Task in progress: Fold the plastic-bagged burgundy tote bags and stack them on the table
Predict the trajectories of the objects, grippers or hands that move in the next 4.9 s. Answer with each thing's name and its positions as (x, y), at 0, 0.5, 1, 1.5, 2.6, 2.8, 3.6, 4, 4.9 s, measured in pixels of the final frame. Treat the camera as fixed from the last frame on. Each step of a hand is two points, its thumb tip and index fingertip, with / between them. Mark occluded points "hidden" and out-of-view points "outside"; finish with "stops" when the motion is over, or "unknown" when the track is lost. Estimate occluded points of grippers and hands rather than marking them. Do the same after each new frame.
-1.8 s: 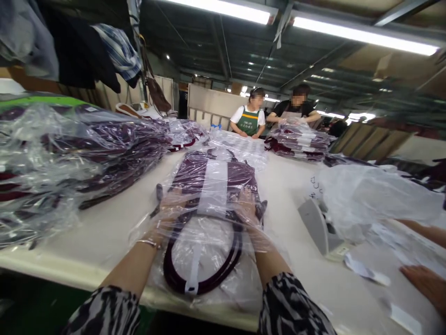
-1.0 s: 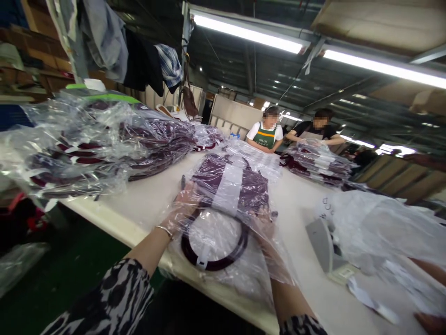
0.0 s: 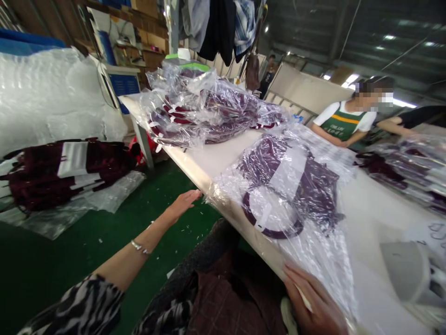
burgundy tote bag in clear plastic: (286, 184) (287, 184) (289, 182) (285, 181) (278, 181) (277, 181) (279, 184) (285, 180) (284, 181)
left hand: (199, 193)/(201, 196) (204, 188)/(203, 192) (227, 175)/(221, 181) (259, 174)/(259, 175) unknown

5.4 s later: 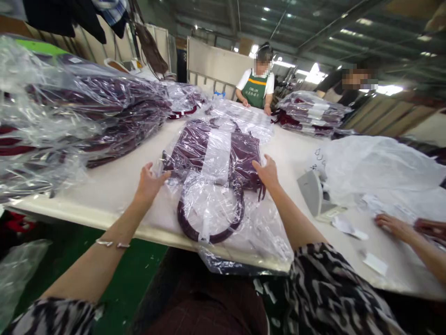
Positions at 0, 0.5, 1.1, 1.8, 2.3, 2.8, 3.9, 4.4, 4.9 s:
burgundy tote bag in clear plastic: (215, 169) (208, 166) (208, 163) (206, 158) (205, 153) (205, 157) (201, 153) (210, 157) (207, 158)
left hand: (171, 170)/(159, 162) (180, 151)/(173, 145) (177, 249)/(190, 220) (152, 213)/(153, 206) (165, 180)/(163, 177) (190, 161)/(190, 162) (192, 157)/(188, 159) (191, 157)/(185, 158) (189, 160)/(185, 160)
right hand: (248, 162)/(256, 157) (243, 170)/(244, 176) (218, 243)/(223, 243) (206, 189)/(203, 194) (196, 163)/(200, 169) (203, 170)/(204, 172) (333, 196)/(334, 199) (342, 221)/(346, 224) (267, 190)/(276, 198)

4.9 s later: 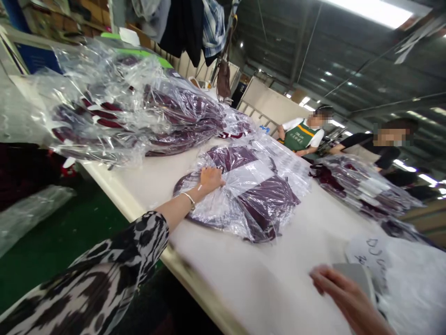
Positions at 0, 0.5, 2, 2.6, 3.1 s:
left hand: (223, 183)/(219, 180) (222, 181)/(219, 180) (216, 191)/(219, 188) stops
right hand: (310, 270)/(317, 287) (224, 187)/(228, 187) (224, 187)/(224, 182) (233, 193)/(226, 183) (263, 177)/(262, 164)

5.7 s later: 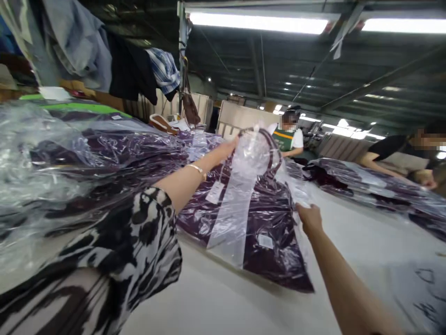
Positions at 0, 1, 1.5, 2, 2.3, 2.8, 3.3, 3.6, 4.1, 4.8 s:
burgundy tote bag in clear plastic: (240, 209) (243, 190) (251, 189) stops
burgundy tote bag in clear plastic: (115, 149) (97, 166) outside (142, 293) outside outside (243, 297) (234, 329) (234, 329) (222, 325)
left hand: (249, 144)/(246, 148) (93, 171)/(108, 155) (47, 187)/(60, 173) outside unknown
right hand: (293, 196)/(302, 195) (218, 231)/(218, 213) (172, 187)/(175, 193) (228, 320)/(231, 290) outside outside (327, 317)/(355, 291) unknown

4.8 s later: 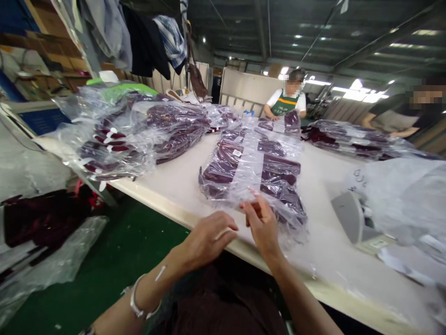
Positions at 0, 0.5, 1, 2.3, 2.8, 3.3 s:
burgundy tote bag in clear plastic: (251, 179) (247, 181) (244, 182) (249, 177) (260, 162) (268, 151)
left hand: (231, 228)/(234, 230) (234, 217)/(238, 215) (223, 236)/(220, 214) (253, 230)/(256, 221) unknown
right hand: (246, 202)/(245, 192) (241, 240)/(244, 250) (247, 244)/(244, 239) (297, 210)/(300, 199) unknown

